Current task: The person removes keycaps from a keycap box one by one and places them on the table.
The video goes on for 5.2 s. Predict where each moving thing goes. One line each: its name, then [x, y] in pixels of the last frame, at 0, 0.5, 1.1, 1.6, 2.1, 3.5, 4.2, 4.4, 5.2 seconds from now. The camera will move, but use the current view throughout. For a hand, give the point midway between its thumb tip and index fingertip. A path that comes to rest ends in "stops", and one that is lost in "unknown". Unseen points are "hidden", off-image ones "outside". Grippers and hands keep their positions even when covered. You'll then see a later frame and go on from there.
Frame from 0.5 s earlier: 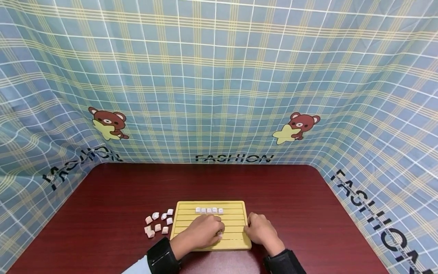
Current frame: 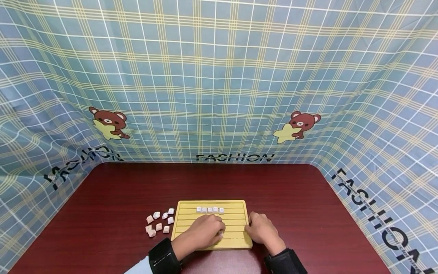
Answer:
peach keycap: [221, 234] [220, 233] [207, 224] [188, 217] [175, 215] [147, 213] stops
left hand: [220, 237] [218, 236] [207, 226] [189, 219] [176, 217] [148, 215] [149, 217] [149, 217] [157, 210]

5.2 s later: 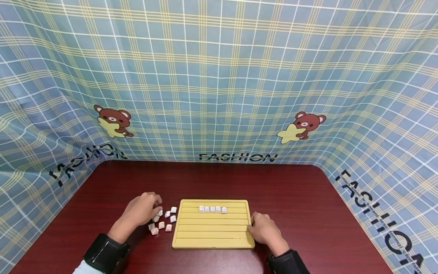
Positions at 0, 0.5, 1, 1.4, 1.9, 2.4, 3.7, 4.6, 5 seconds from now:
white keycap: [201, 209] [201, 209] [201, 209] [201, 209] [201, 209] [202, 208] [199, 207] [175, 201] [165, 202]
left hand: [160, 209] [182, 205] [201, 205] [206, 206] [205, 209] [203, 211] [199, 210] [175, 203] [165, 204]

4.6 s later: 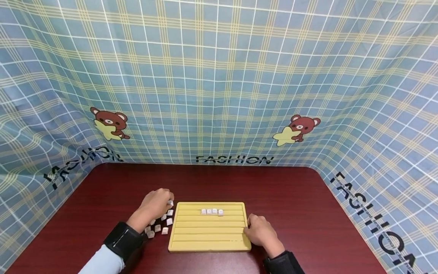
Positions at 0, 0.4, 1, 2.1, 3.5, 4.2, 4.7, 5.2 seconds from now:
white keycap: [171, 203] [161, 204] [164, 209] stops
left hand: [172, 205] [162, 206] [165, 210] [164, 208] [200, 210] [203, 214] stops

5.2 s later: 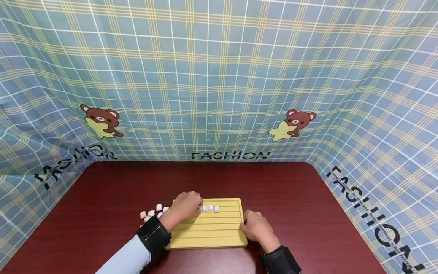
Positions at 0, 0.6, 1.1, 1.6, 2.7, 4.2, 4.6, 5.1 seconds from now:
white keycap: [201, 208] [195, 206] [185, 205] [172, 202] [152, 204] stops
left hand: [199, 211] [195, 210] [186, 209] [173, 205] [152, 207] [153, 207] [164, 202] [184, 200]

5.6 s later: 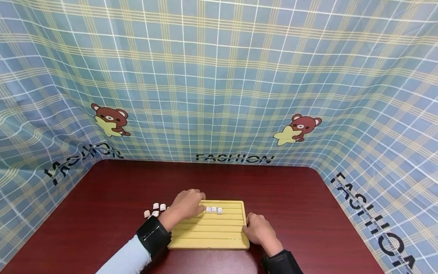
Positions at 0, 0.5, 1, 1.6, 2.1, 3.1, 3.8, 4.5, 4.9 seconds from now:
white keycap: [209, 209] [209, 209] [209, 209] [208, 210] [205, 207] [170, 200] stops
left hand: [205, 205] [207, 210] [207, 213] [207, 212] [204, 210] [170, 202] [171, 206] [171, 206] [176, 201]

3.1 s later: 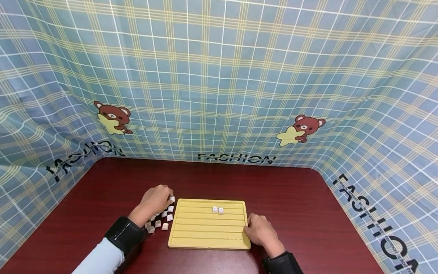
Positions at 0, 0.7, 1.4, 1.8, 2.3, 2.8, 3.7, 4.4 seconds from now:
left hand: [171, 201] [172, 205] [172, 205] [177, 200] [198, 198] [214, 202] [215, 210] [214, 210]

